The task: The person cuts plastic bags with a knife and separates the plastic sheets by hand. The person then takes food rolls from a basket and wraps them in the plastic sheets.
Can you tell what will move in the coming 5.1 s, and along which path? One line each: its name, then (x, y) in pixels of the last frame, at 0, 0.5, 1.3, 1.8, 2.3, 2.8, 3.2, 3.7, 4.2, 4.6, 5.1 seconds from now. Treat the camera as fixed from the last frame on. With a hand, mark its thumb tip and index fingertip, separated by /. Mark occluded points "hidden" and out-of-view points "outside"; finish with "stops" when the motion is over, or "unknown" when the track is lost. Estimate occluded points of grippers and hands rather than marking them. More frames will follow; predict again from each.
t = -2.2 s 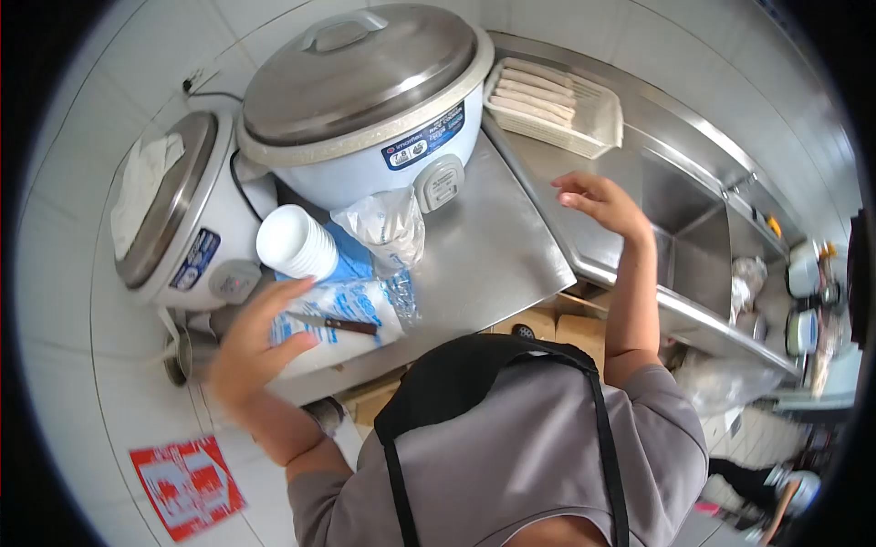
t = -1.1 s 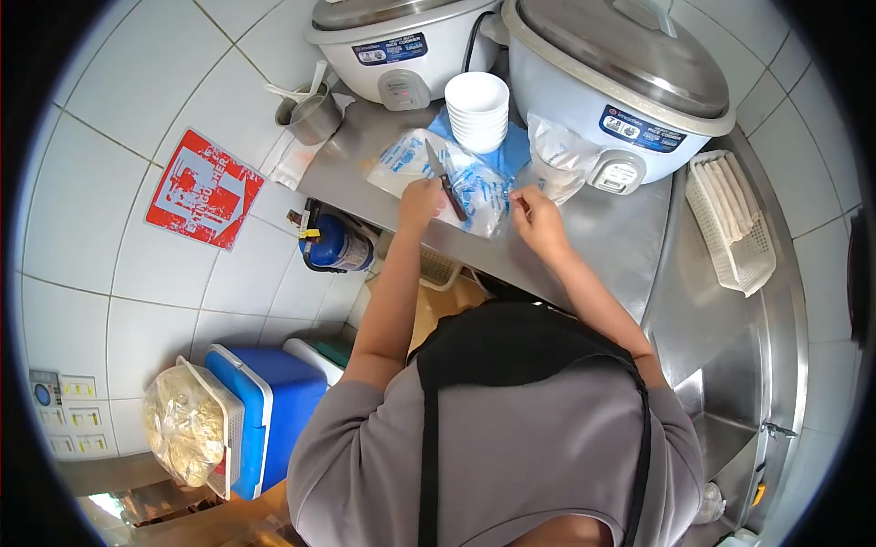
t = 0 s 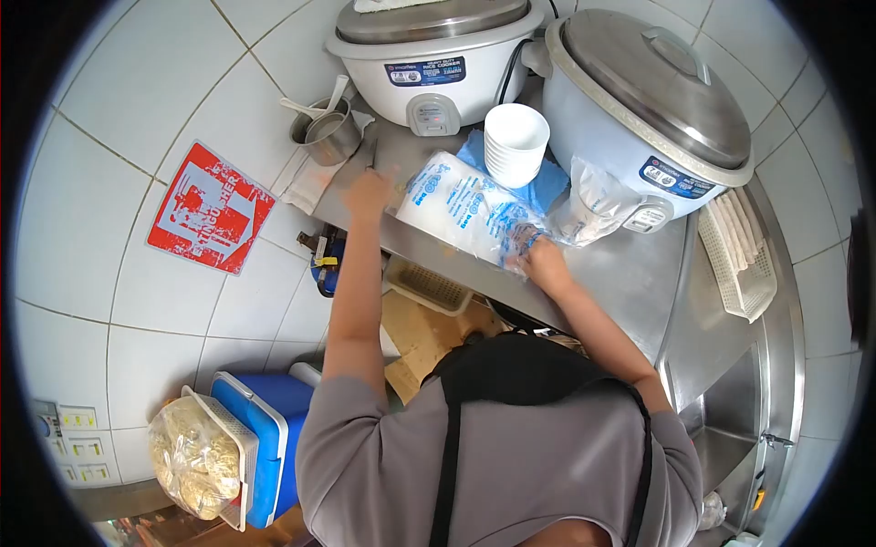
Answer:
small knife with brown handle: (383, 189) (378, 182) (368, 171) (368, 171) (368, 171) (368, 171) (368, 171) (368, 171) (368, 171) (364, 172) (522, 251)
blue-printed pack of plastic bags: (465, 209) (426, 183) (444, 184) (446, 186) (440, 175) (441, 189) stops
clear plastic bag: hidden hidden hidden (478, 206) (542, 283) (601, 234) (689, 271) (628, 301) stops
left hand: (397, 177)/(378, 188) (368, 167)/(355, 169) (490, 261)/(471, 228) (482, 267)/(457, 236) (498, 237)/(486, 219) (535, 215)/(542, 215) (634, 305)/(636, 284) (600, 241)/(552, 180) (409, 145)/(393, 130) (357, 183)/(351, 175) (525, 283)/(529, 257)
right hand: (523, 261)/(526, 251) (479, 227)/(483, 225) (473, 225)/(476, 222) (499, 185)/(503, 184) (623, 266)/(617, 263) (690, 281)/(684, 281) (745, 337)/(749, 326) (700, 324)/(703, 300) (702, 306)/(702, 290) (691, 297)/(692, 283) (574, 301)/(565, 279)

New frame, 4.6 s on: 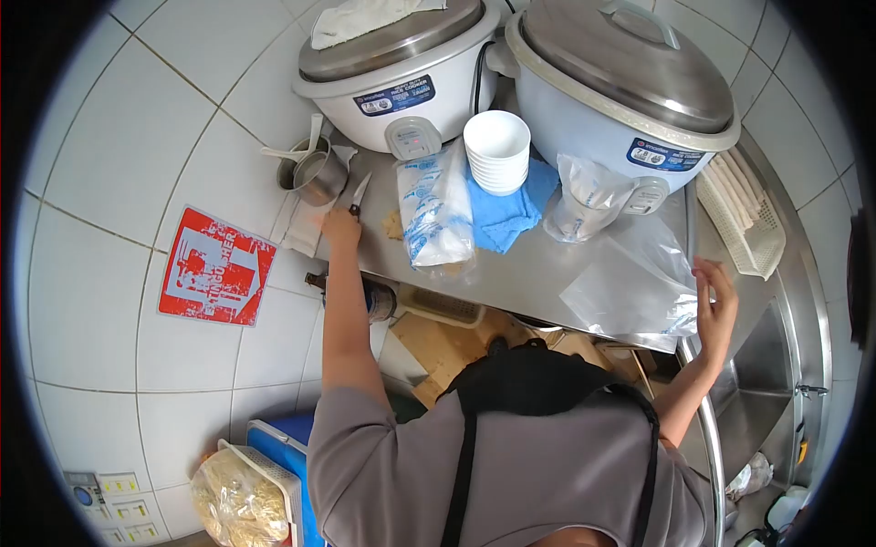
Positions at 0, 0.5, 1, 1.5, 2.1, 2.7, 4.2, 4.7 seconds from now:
small knife with brown handle: (356, 205) (521, 263) (713, 287) (770, 343) (696, 376) (738, 341) (699, 373) (692, 365)
clear plastic bag: (635, 284) (635, 284) (641, 288) (709, 295) (646, 278) (657, 300) (650, 281) (648, 279)
left hand: (351, 218)/(344, 211) (529, 296)/(529, 269) (624, 346)/(628, 331) (686, 303)/(692, 301) (694, 345)/(691, 334) (603, 285)/(599, 268) (675, 337)/(667, 332) (672, 344)/(665, 328)
right hand: (700, 274)/(698, 260) (579, 306)/(568, 285) (710, 269)/(712, 273) (763, 332)/(758, 336) (707, 359)/(699, 351) (730, 336)/(730, 331) (704, 384)/(706, 367) (701, 378)/(702, 361)

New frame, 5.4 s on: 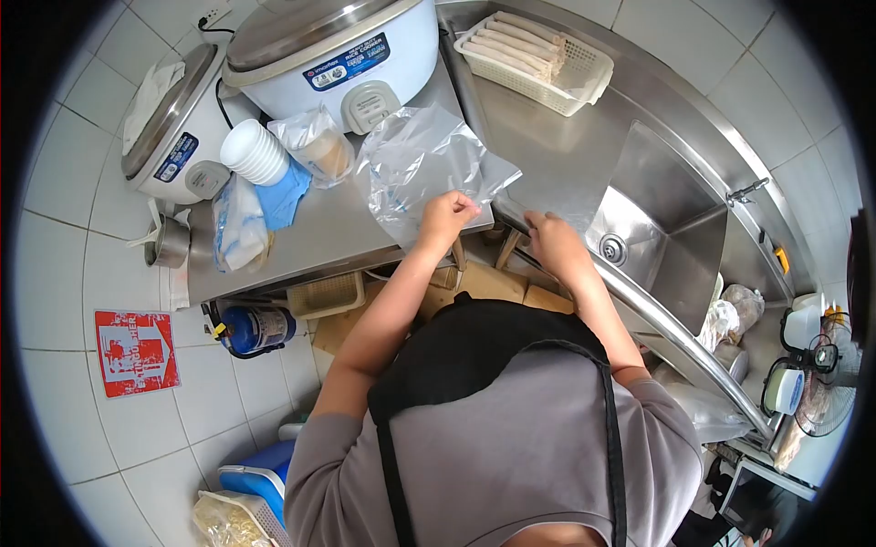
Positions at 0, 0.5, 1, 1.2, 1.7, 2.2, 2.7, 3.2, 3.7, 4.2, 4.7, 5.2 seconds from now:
small knife with brown handle: (520, 224) (500, 177) (542, 212) (527, 223) (531, 217) (550, 217) (543, 209) (514, 162) (481, 100) (518, 167) (480, 195) (502, 196)
clear plastic bag: (431, 171) (422, 170) (425, 172) (436, 169) (433, 173) (435, 178) (435, 173) (434, 173) (440, 152) (417, 149) (418, 215) (422, 230)
left hand: (478, 209)/(472, 205) (465, 195)/(466, 197) (470, 193)/(466, 194) (491, 210)/(477, 195) (471, 243)/(470, 231) (521, 207)/(519, 200) (519, 208)/(516, 203) (521, 209)/(517, 207) (513, 211)/(510, 208) (427, 261)/(424, 256) (407, 227)/(392, 228) (365, 206)/(356, 206)
right hand: (535, 233)/(530, 217) (474, 199)/(490, 176) (541, 224)/(541, 203) (534, 233)/(529, 216) (541, 230)/(533, 205) (554, 225)/(551, 210) (551, 213)/(546, 201) (519, 163)/(512, 155) (490, 108)/(478, 94) (517, 179)/(522, 153) (482, 208)/(484, 187) (494, 205)/(502, 179)

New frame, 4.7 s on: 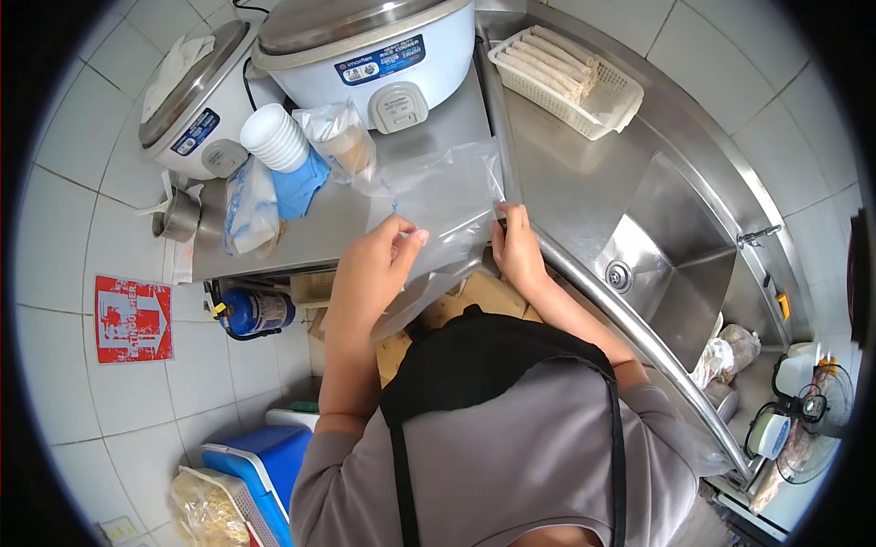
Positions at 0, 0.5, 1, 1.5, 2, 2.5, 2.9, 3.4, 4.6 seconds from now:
small knife with brown handle: (498, 212) (519, 216) (507, 220) (519, 225) (550, 199) (561, 201) (563, 190) (525, 155) (487, 129)
clear plastic bag: (435, 226) (436, 238) (427, 211) (428, 211) (426, 205) (432, 198) (434, 202) (431, 198) (441, 213)
left hand: (425, 239)/(408, 237) (381, 207)/(372, 205) (501, 197)/(492, 171) (505, 201)/(485, 171) (511, 206)/(483, 171) (540, 199)/(529, 190) (533, 188)/(531, 182) (532, 189)/(528, 186) (376, 257)/(371, 260)
right hand: (498, 226)/(504, 205) (511, 224)/(522, 198) (503, 234)/(511, 214) (529, 233)/(537, 225) (553, 203)/(557, 195) (563, 209)/(566, 199) (566, 197)/(571, 190) (529, 161)/(529, 153) (496, 140)/(480, 124)

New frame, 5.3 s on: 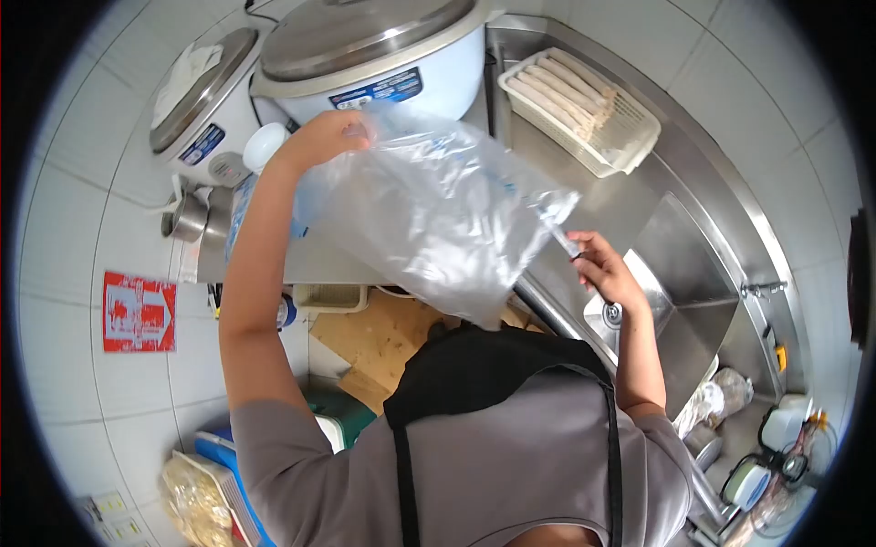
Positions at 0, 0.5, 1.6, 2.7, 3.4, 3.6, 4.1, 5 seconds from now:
small knife with brown handle: (575, 252) (516, 266) (554, 252) (455, 175) (461, 189) (476, 183) (525, 239) (519, 211)
clear plastic bag: (438, 212) (417, 225) (427, 235) (413, 234) (422, 241) (421, 236) (440, 252) (443, 246)
left hand: (362, 148)/(367, 133) (471, 265)/(471, 216) (535, 259)/(519, 230) (523, 240)/(516, 239) (392, 287)/(396, 286) (409, 287)/(403, 280) (370, 258)/(330, 240) (512, 243)/(489, 204)
right hand: (577, 264)/(569, 236) (519, 277)/(520, 256) (554, 261)/(556, 248) (464, 179)/(453, 166) (470, 190)/(448, 176) (474, 191)/(461, 168) (525, 246)/(522, 222) (524, 217)/(528, 208)

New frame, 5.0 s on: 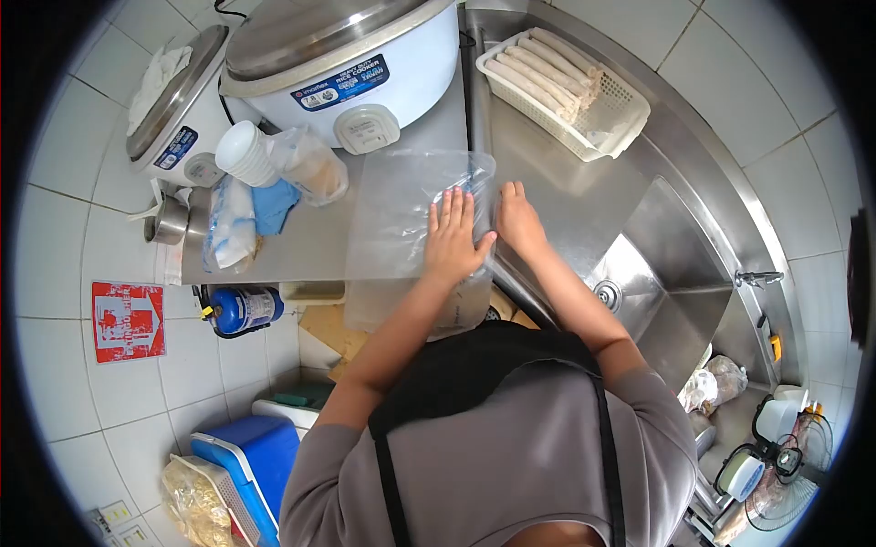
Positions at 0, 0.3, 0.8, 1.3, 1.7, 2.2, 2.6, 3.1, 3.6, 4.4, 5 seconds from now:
small knife with brown handle: (498, 200) (516, 168) (520, 225) (554, 209) (599, 192) (584, 228) (587, 238) (597, 275) (579, 243) (476, 204) (226, 252)
clear plastic bag: (418, 239) (419, 238) (419, 240) (450, 226) (460, 222) (440, 231) (447, 52) (468, 63) (467, 67) (466, 90) (466, 90)
left hand: (491, 234)/(465, 193) (491, 235)/(467, 195) (490, 230)/(455, 189) (487, 251)/(460, 192) (476, 235)/(481, 208) (396, 280)/(410, 263) (409, 91)/(407, 63) (477, 101)/(466, 86) (491, 80)/(484, 69) (235, 252)/(229, 244) (222, 274)/(219, 271)
right hand: (503, 206)/(507, 196) (514, 173)/(516, 159) (487, 203)/(500, 202) (535, 187)/(535, 188) (579, 183)/(577, 185) (562, 221)/(562, 221) (569, 228)/(571, 228) (581, 273)/(586, 273) (571, 255)/(575, 240) (451, 201)/(449, 191) (227, 259)/(226, 253)

